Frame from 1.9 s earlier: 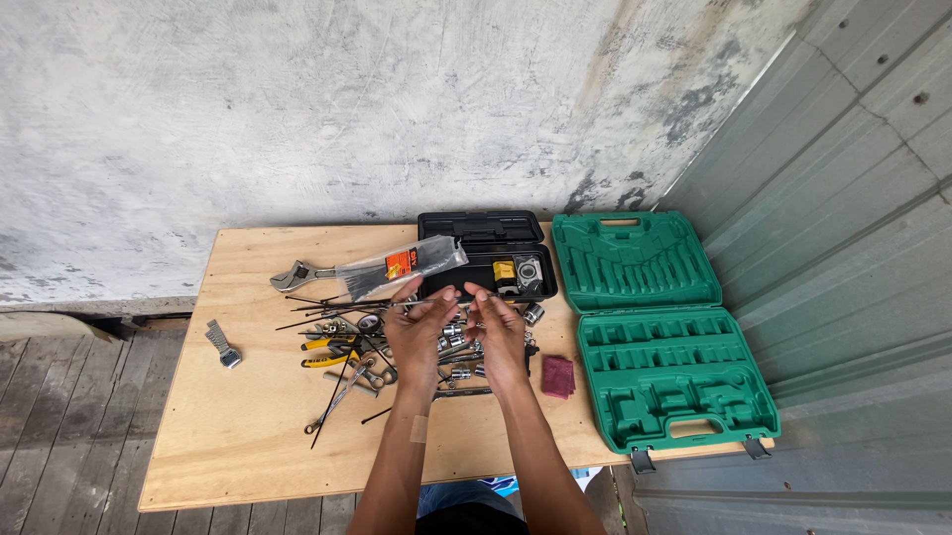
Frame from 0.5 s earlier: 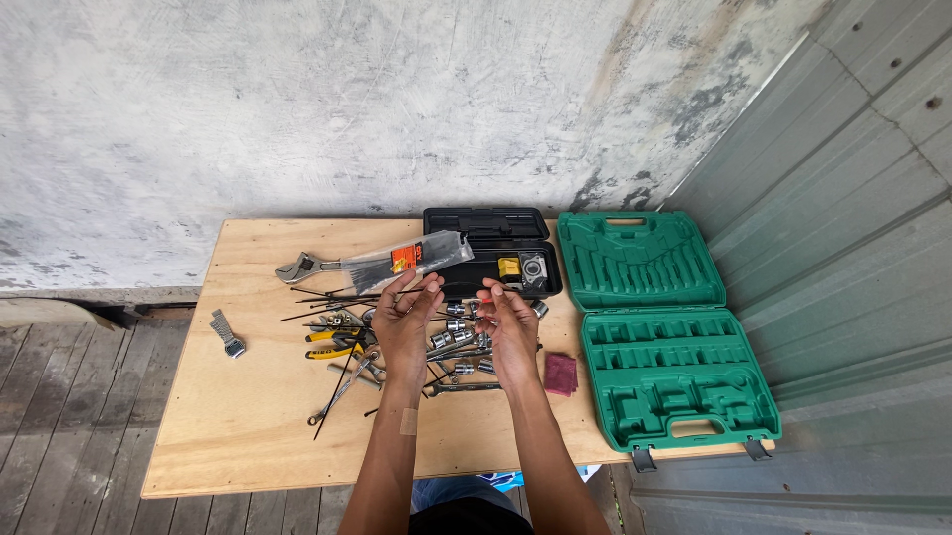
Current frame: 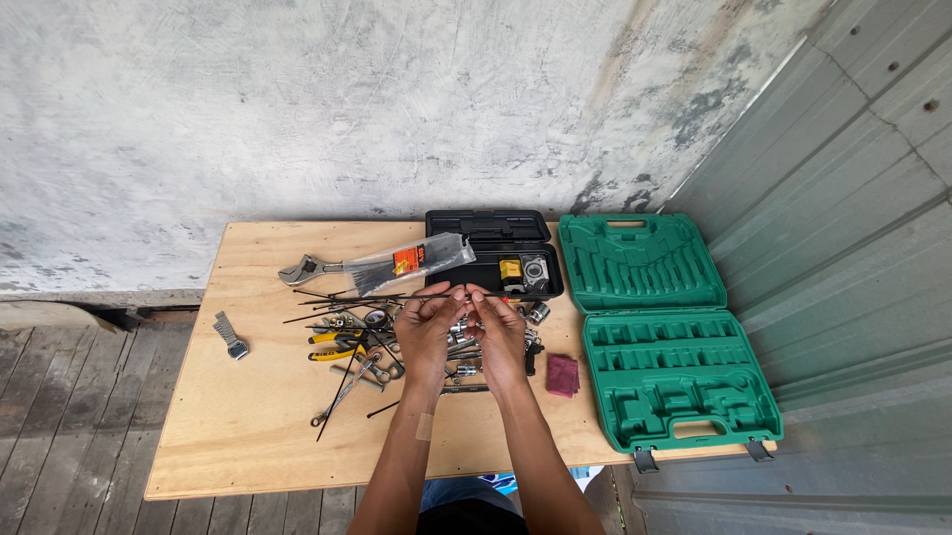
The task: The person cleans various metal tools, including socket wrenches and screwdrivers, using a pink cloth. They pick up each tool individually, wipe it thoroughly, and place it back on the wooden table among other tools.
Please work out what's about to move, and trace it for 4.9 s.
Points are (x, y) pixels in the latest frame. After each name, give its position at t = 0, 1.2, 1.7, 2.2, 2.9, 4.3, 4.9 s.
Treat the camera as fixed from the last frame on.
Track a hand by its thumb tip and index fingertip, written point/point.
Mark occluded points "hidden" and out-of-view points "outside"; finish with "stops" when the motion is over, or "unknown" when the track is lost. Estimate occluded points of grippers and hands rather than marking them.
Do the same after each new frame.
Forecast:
black cable tie: (431, 296) (435, 267) (498, 238) (498, 240) hidden hidden hidden
left hand: (458, 295)/(450, 283) (401, 270)/(390, 261) (443, 273)/(421, 227) (430, 281)/(431, 225) (426, 274)/(433, 225) (388, 324)/(382, 302) (406, 342)/(407, 341)
right hand: (478, 298)/(467, 290) (480, 263)/(490, 253) (539, 235)/(545, 230) (539, 237)/(544, 233) (452, 249)/(444, 270) (446, 289)/(443, 284) (418, 356)/(411, 353)

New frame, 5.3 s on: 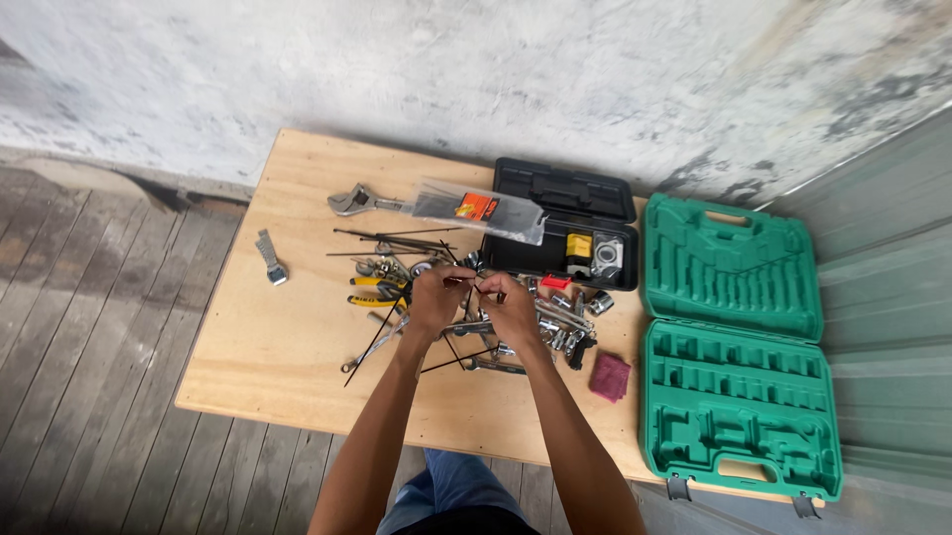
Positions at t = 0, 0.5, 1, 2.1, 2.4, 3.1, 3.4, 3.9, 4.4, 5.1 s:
black cable tie: (470, 294) (537, 253) (526, 274) (548, 272) (503, 280) (531, 270) (496, 277) (521, 275) (515, 276) (506, 275)
left hand: (467, 283)/(469, 275) (493, 244)/(457, 230) (558, 287)/(552, 271) (506, 270)/(500, 258) (536, 284)/(529, 272) (479, 264)/(472, 250) (523, 284)/(516, 271) (466, 266)/(458, 256) (461, 266)/(451, 248) (467, 269)/(455, 258)
right hand: (479, 297)/(481, 287) (584, 270)/(595, 249) (580, 287)/(568, 279) (602, 285)/(588, 275) (553, 285)/(540, 281) (609, 289)/(592, 271) (558, 285)/(537, 273) (600, 283)/(571, 272) (587, 283)/(566, 262) (564, 281)/(539, 271)

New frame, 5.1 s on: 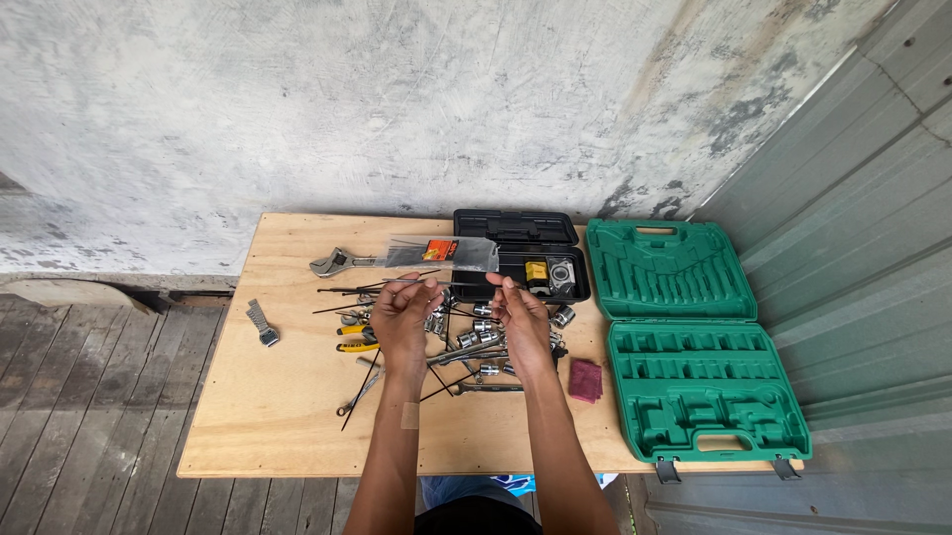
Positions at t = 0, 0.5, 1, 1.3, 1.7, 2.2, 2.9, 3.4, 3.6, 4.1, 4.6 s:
black cable tie: (461, 284) (466, 283) (488, 269) (504, 249) (538, 251) (529, 251) hidden hidden hidden hidden hidden
left hand: (429, 282)/(418, 277) (421, 280)/(413, 273) (443, 267)/(432, 252) (447, 253)/(446, 245) (471, 282)/(460, 238) (454, 280)/(470, 237) (466, 269)/(468, 225) (473, 280)/(471, 232) (469, 292)/(462, 239) (431, 331)/(415, 288) (410, 382)/(401, 349)
right hand: (508, 282)/(488, 279) (528, 285)/(507, 280) (536, 270)/(541, 256) (551, 254)/(555, 245) (590, 249)/(594, 245) (575, 248)/(580, 244) (508, 230)/(490, 243) (498, 247)/(494, 249) (507, 256)/(506, 256) (510, 312)/(503, 306) (476, 357)/(470, 353)

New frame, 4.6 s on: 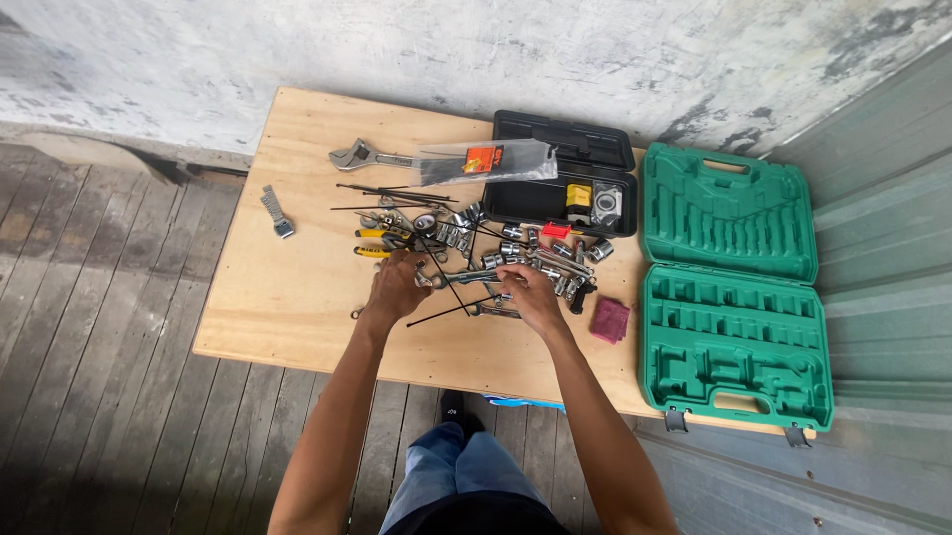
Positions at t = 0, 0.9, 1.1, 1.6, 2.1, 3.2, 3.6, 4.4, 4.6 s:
small thin metal tool: hidden hidden (388, 267) (478, 224) (598, 266) (604, 247) (632, 250) (613, 241) (603, 235)
pink cloth: (610, 320) (610, 320) (610, 320) (610, 320) (610, 320) (668, 286) (671, 266) (637, 250) (622, 240)
left hand: (431, 291)/(425, 256) (382, 283)/(379, 280) (379, 266)/(376, 261) (471, 218)/(466, 212) (590, 259)/(584, 256) (582, 241)/(576, 244) (610, 241)/(602, 242) (621, 236)/(613, 236) (601, 223)/(594, 224)
right hand: (502, 276)/(496, 271) (405, 287)/(389, 281) (410, 271)/(397, 262) (489, 235)/(491, 230) (624, 294)/(621, 281) (671, 266)/(667, 259) (693, 248)/(682, 237) (659, 242)/(650, 231) (642, 230)/(636, 214)

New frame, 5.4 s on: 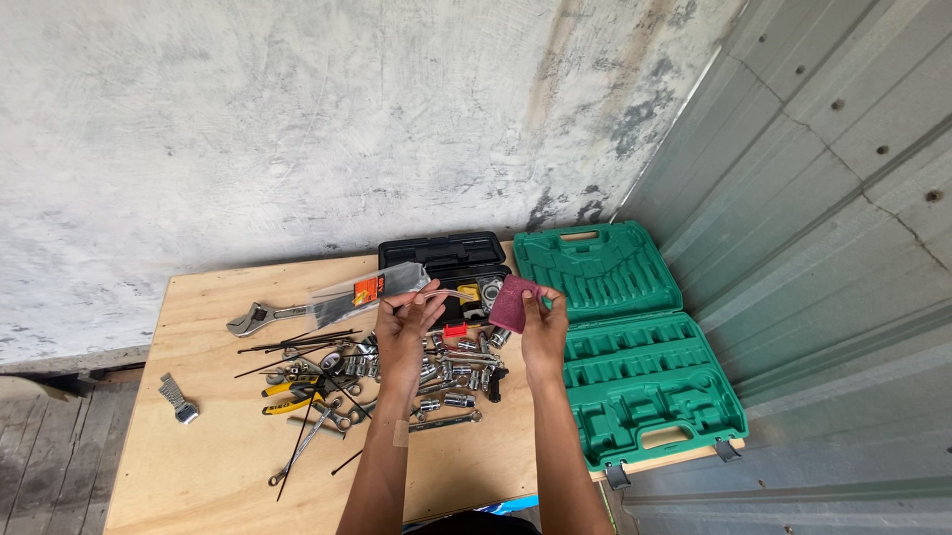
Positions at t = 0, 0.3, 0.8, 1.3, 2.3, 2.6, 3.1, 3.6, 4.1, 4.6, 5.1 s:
small thin metal tool: (439, 293) (459, 305) hidden hidden (482, 329) (476, 322) (468, 322) (459, 326) (465, 316) (470, 306) (479, 335)
pink cloth: (515, 303) (482, 294) (489, 310) (499, 316) (521, 327) (529, 322) (537, 310) (482, 330) (471, 333) (526, 312) (497, 319)
left hand: (420, 296)/(418, 294) (464, 306)/(462, 304) (481, 312)/(482, 309) (468, 320)/(465, 316) (447, 329)/(442, 309) (468, 331)/(467, 312) (449, 327)/(449, 324) (464, 330)/(464, 324) (459, 329)/(459, 312) (461, 323)/(471, 309) (482, 333)/(498, 339)
right hand: (528, 291)/(531, 288) (487, 320)/(492, 291) (499, 322)/(493, 296) (509, 326)/(505, 298) (509, 321)/(511, 304) (519, 314)/(522, 299) (543, 310)/(546, 283) (499, 345)/(481, 306) (490, 349)/(471, 317) (531, 318)/(528, 295) (508, 331)/(504, 299)

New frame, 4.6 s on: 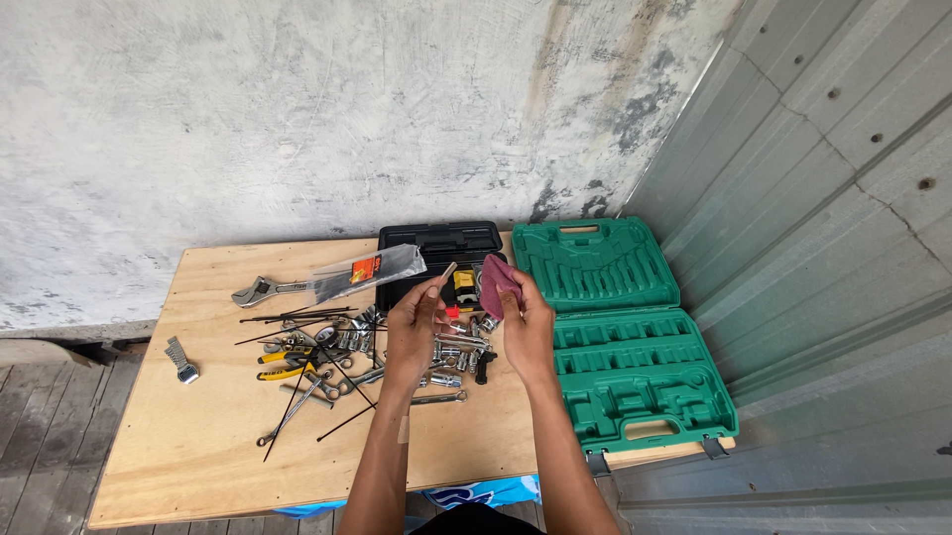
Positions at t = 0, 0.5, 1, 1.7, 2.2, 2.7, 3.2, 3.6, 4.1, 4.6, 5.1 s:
small thin metal tool: (445, 276) (452, 304) (442, 297) (451, 301) (458, 304) (464, 301) (469, 297) (462, 297) (459, 304) (456, 311) (452, 318)
pink cloth: (497, 284) (467, 288) (514, 285) (449, 303) (477, 292) (466, 296) (490, 295) (481, 302) (444, 294) (452, 302) (459, 303)
left hand: (435, 290)/(447, 281) (454, 303)/(471, 311) (429, 301)/(449, 303) (454, 319)/(465, 304) (457, 312)/(464, 300) (453, 307)/(447, 278) (456, 299)/(447, 278) (434, 290)/(449, 279) (441, 299)/(446, 282) (438, 302)/(448, 289) (431, 304)/(442, 288)
right hand: (503, 292)/(502, 270) (480, 303)/(476, 270) (518, 296)/(525, 273) (469, 315)/(452, 285) (488, 304)/(483, 273) (487, 308)/(466, 281) (502, 289)/(492, 278) (488, 295)/(480, 285) (459, 311)/(450, 279) (470, 317)/(457, 285) (475, 317)/(465, 287)

